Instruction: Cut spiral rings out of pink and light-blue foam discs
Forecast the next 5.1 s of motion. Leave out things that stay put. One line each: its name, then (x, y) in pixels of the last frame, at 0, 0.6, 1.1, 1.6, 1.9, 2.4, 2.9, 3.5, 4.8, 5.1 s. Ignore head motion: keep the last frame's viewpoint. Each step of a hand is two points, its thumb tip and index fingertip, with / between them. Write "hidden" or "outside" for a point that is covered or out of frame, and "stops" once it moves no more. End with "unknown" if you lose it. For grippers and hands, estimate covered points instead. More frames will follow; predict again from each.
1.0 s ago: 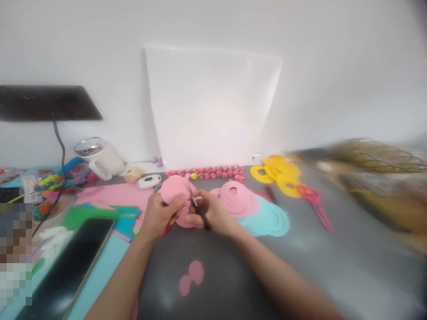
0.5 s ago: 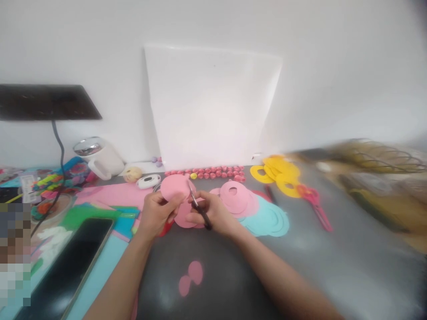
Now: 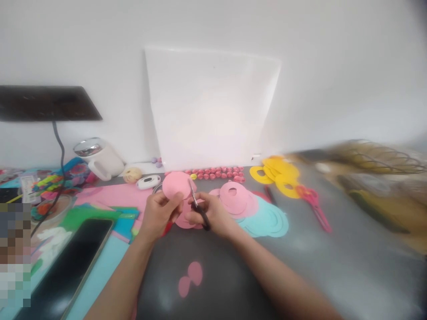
left hand: (183, 192)/(177, 209) (186, 197)/(178, 218) (184, 195)/(175, 215) (183, 192)/(177, 212) (184, 197)/(175, 218) (184, 196)/(175, 214) (180, 193)/(174, 206) (186, 198)/(176, 218) stops

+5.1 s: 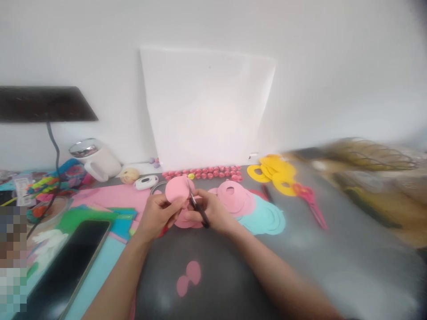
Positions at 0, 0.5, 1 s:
left hand: (183, 197)/(176, 216) (180, 195)/(177, 209) (176, 192)/(173, 205)

